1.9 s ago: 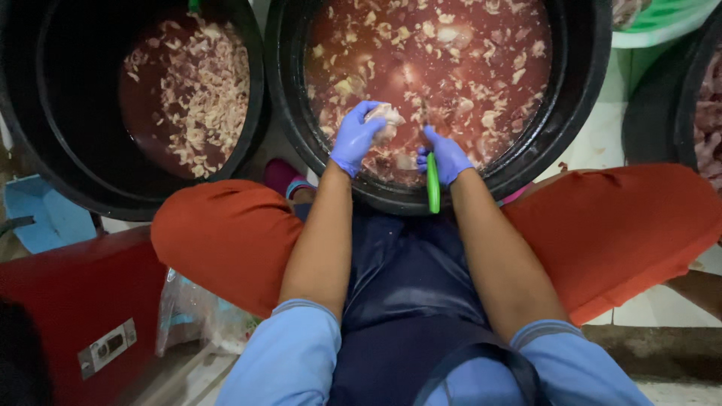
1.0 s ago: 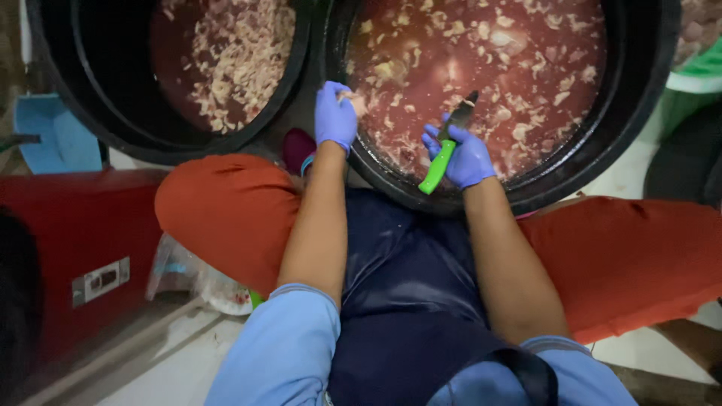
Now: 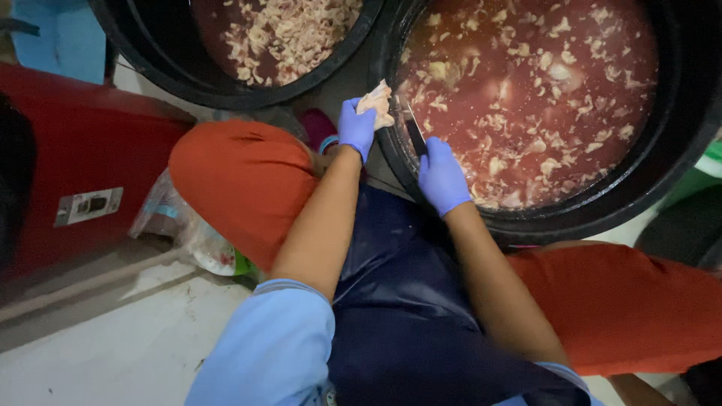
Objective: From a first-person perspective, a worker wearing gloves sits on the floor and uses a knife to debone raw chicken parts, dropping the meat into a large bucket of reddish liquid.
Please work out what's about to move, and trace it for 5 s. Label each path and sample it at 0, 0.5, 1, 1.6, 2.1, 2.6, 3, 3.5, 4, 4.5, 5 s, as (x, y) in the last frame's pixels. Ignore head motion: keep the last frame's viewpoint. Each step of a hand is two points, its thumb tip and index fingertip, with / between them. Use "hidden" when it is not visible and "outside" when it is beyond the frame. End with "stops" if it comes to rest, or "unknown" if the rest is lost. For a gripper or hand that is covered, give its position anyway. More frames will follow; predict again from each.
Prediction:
green-handled knife: (423, 156) (405, 154) (396, 141) (394, 118) (391, 129) (410, 107) (408, 122) (393, 133) (403, 96) (396, 134) (414, 107)
pale raw chicken piece: (377, 105) (372, 101) (372, 101) (370, 105) (371, 103) (373, 111) (376, 114) (375, 114) (377, 126) (376, 124) (374, 139)
left hand: (384, 107)/(371, 98) (394, 103)/(381, 103) (378, 112)/(367, 115) (382, 114)/(369, 116) (379, 122)/(368, 118) (385, 133)/(377, 130) (388, 125)/(377, 125) (388, 131)/(378, 127) (391, 148)/(380, 145) (395, 150)/(389, 141) (386, 155)/(380, 149)
right hand: (423, 162)/(425, 156) (409, 174)/(408, 168) (409, 168)/(404, 156) (401, 134)/(403, 129) (403, 153)/(400, 135) (418, 131)/(418, 126) (411, 139)/(414, 136) (404, 155)/(401, 145) (404, 119)/(404, 111) (409, 164)/(406, 148) (409, 113)/(411, 111)

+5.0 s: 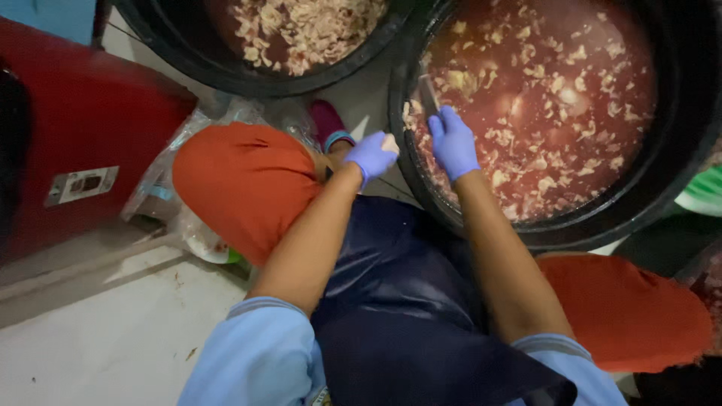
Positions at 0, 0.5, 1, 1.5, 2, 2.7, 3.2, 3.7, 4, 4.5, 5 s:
green-handled knife: (435, 120) (432, 135) (626, 188) (691, 195) (664, 191) (657, 179) (620, 165) (606, 144) (615, 142) (624, 149) (668, 157)
pale raw chicken piece: (389, 144) (406, 112) (531, 85) hidden hidden hidden hidden hidden hidden hidden hidden
pink raw chicken piece: hidden hidden hidden hidden hidden hidden (535, 142) (583, 149) (601, 157) (613, 165) (624, 160)
left hand: (401, 162)/(394, 154) (417, 120)/(402, 106) (521, 80)/(537, 73) (553, 40)/(557, 28) (475, 130)/(469, 95) (466, 162)/(478, 150) (528, 158)/(540, 137) (564, 150)/(561, 151) (570, 149)/(559, 158) (476, 177)/(486, 153) (586, 193)/(622, 136)
right hand: (430, 124)/(432, 123) (409, 145)/(423, 137) (612, 201)/(610, 197) (688, 210)/(673, 207) (660, 209)/(654, 194) (647, 197)/(646, 189) (596, 180)/(597, 175) (570, 162)/(587, 145) (592, 162)/(598, 152) (607, 169)/(610, 162) (634, 153)/(640, 150)

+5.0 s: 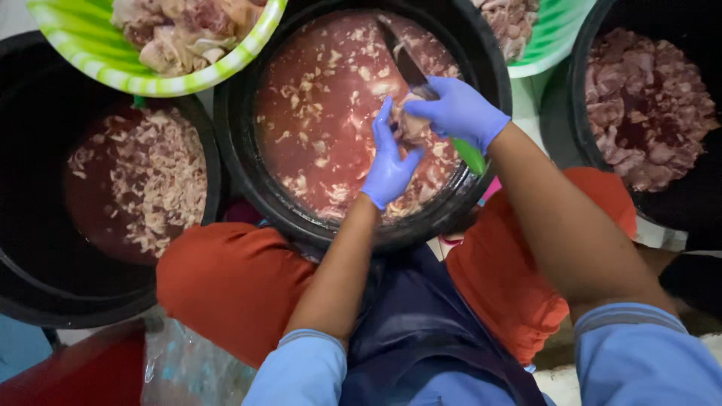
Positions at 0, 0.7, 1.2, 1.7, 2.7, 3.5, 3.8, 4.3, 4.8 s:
green-handled knife: (430, 95) (416, 135) (404, 100) (393, 141) (405, 147) (417, 152) (407, 162) (403, 158) (408, 169)
pink raw chicken piece: (411, 120) (380, 122) (381, 125) (373, 116) (360, 135) (369, 141) (358, 141) (375, 133) (371, 181)
left hand: (417, 158)/(392, 107) (400, 152)/(397, 143) (394, 156)/(392, 140) (385, 155)/(386, 138) (369, 165)/(371, 147) (371, 170)/(366, 148) (358, 149)/(360, 137) (380, 144)/(378, 137) (358, 164)/(348, 163)
right hand: (407, 113)/(414, 104) (399, 148)/(388, 110) (403, 116)/(394, 101) (392, 148)/(388, 120) (396, 137)/(394, 145) (408, 123)/(405, 116) (396, 146)/(398, 166) (383, 163)/(393, 158) (390, 179)/(398, 179)

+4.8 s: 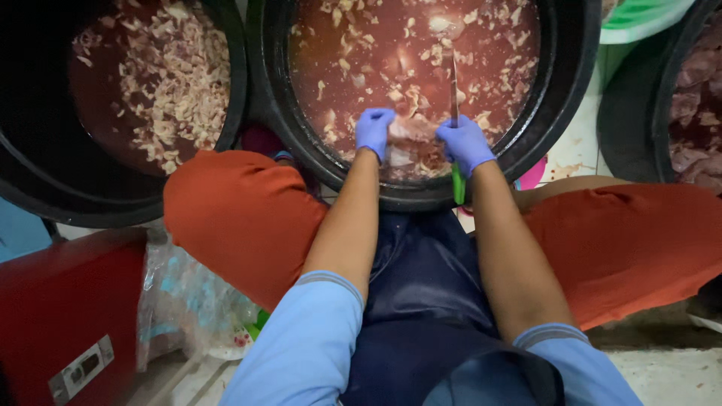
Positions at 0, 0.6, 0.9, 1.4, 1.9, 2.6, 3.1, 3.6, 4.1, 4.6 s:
green-handled knife: (456, 124) (461, 117) (474, 90) (434, 115) (449, 127) (451, 104) (458, 121) (441, 102) (461, 124) (438, 106)
pink raw chicken piece: (412, 130) (440, 115) (433, 112) (416, 111) (428, 96) (431, 101) (417, 82) (420, 92) stops
left hand: (402, 107)/(390, 103) (452, 125)/(458, 106) (447, 112)/(445, 96) (427, 100)/(434, 87) (432, 102)/(441, 92) (438, 103)/(435, 96) (419, 90)/(418, 82) (423, 94)/(426, 85) (423, 95)/(418, 84) (419, 101)/(418, 93)
right hand: (434, 131)/(441, 133) (449, 123)/(449, 115) (461, 96)/(466, 85) (428, 121)/(431, 94) (439, 109)/(440, 88) (446, 95)/(452, 77) (452, 99)/(450, 89) (423, 110)/(428, 82) (463, 93)/(451, 110) (419, 107)/(427, 80)

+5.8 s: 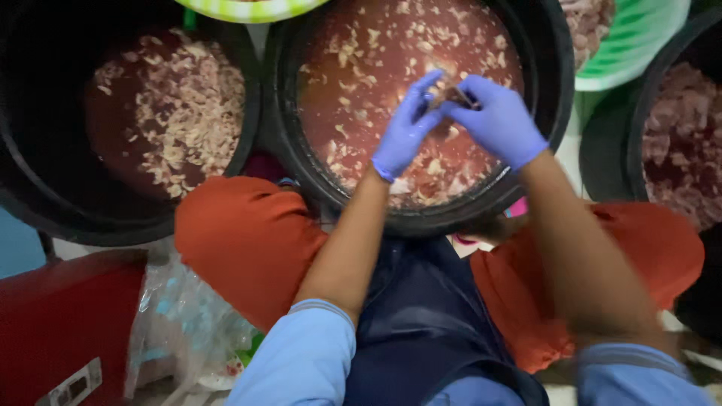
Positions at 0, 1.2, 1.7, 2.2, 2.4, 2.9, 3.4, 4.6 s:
green-handled knife: (472, 104) (551, 37) (550, 22) (485, 71) outside (500, 94) (479, 109) (502, 108)
pink raw chicken piece: (443, 97) (496, 73) (504, 57) (467, 105) outside hidden hidden hidden
left hand: (445, 115)/(443, 81) (446, 150)/(436, 157) (420, 162)/(416, 156) (408, 173)/(408, 163) (407, 165)/(406, 155) (365, 158)/(366, 151) (400, 170)/(398, 162) (387, 183)/(389, 180)
right hand: (447, 116)/(459, 117) (526, 54)/(538, 43) (524, 52)/(543, 35) (475, 94)/(480, 78) outside (478, 120)/(478, 92) (464, 130)/(460, 104) (487, 126)/(485, 99)

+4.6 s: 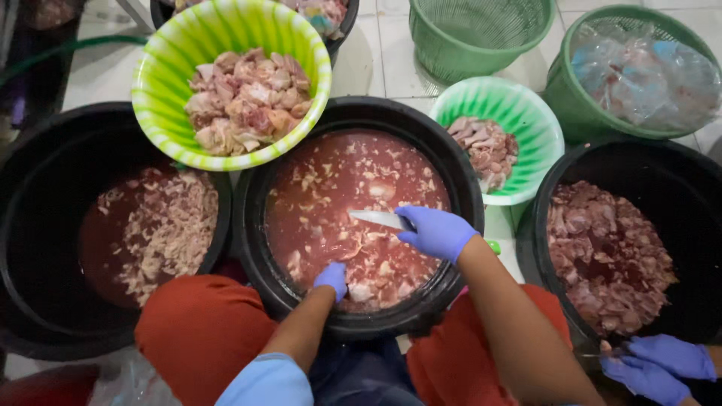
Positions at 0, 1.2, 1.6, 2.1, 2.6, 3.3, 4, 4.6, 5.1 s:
green-handled knife: (412, 226) (386, 193) (379, 199) (375, 208) (391, 206) (415, 204) (397, 197) (383, 176) (377, 197)
raw chicken piece with skin: hidden (354, 217) (363, 218) (365, 225) (379, 226) (378, 223) (377, 220) (348, 171) (356, 175)
left hand: (342, 285)/(345, 282) (353, 210)/(357, 205) (370, 223)/(372, 209) (363, 214)/(365, 218) (372, 225)/(370, 231) (340, 284)/(338, 269) (382, 247)/(369, 206) (339, 176)/(349, 173) (357, 190)/(346, 166)
right hand: (401, 240)/(401, 219) (376, 210)/(374, 186) (367, 223)/(370, 206) (361, 230)/(366, 213) (383, 229)/(387, 214) (411, 222)/(415, 210) (376, 201)/(382, 201) (392, 168)/(364, 178) (376, 192)/(368, 186)

